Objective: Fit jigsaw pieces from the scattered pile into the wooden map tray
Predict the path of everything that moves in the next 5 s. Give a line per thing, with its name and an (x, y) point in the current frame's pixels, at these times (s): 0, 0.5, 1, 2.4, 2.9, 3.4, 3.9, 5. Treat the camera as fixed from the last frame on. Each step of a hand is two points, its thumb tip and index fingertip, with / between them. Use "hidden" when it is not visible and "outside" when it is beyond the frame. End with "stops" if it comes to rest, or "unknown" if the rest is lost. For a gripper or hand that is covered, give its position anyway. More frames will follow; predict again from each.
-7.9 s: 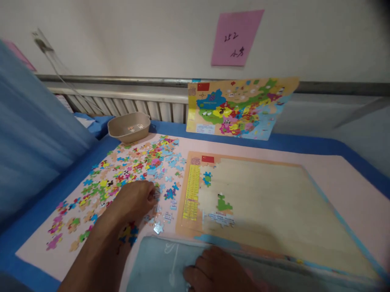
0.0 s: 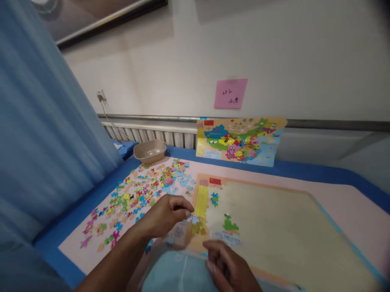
pale blue jigsaw piece with printed text: (193, 218) (206, 251) (204, 252) (198, 271) (204, 259) (208, 259) (225, 249) (220, 247)
left hand: (189, 215)/(192, 216) (206, 245)/(203, 244) (207, 244)/(201, 239) (194, 262)/(196, 264) (198, 251)/(201, 257) (199, 252)/(203, 257) (200, 260)/(205, 264) (200, 262)/(201, 270)
right hand: (206, 259)/(199, 248) (211, 260)/(206, 254) (208, 263)/(205, 256) (206, 287)/(200, 277) (214, 276)/(205, 262) (217, 267)/(211, 263) (229, 248)/(223, 249) (226, 251)/(221, 252)

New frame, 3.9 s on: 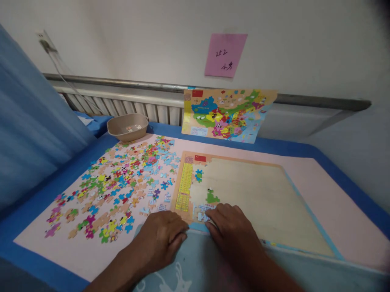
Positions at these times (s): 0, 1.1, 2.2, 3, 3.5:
pale blue jigsaw piece with printed text: (207, 218) (203, 217) (220, 210) (225, 210) (224, 209)
right hand: (211, 217)/(206, 219) (208, 219)/(204, 221) (228, 213)/(224, 214) (231, 210)/(228, 210) (230, 210)/(225, 210)

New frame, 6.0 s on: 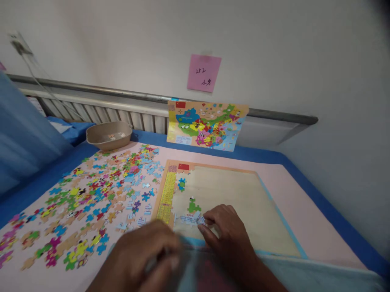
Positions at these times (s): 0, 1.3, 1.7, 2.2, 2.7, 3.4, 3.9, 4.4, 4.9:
right hand: (203, 219)/(204, 222) (202, 221)/(199, 230) (205, 219)/(201, 225) stops

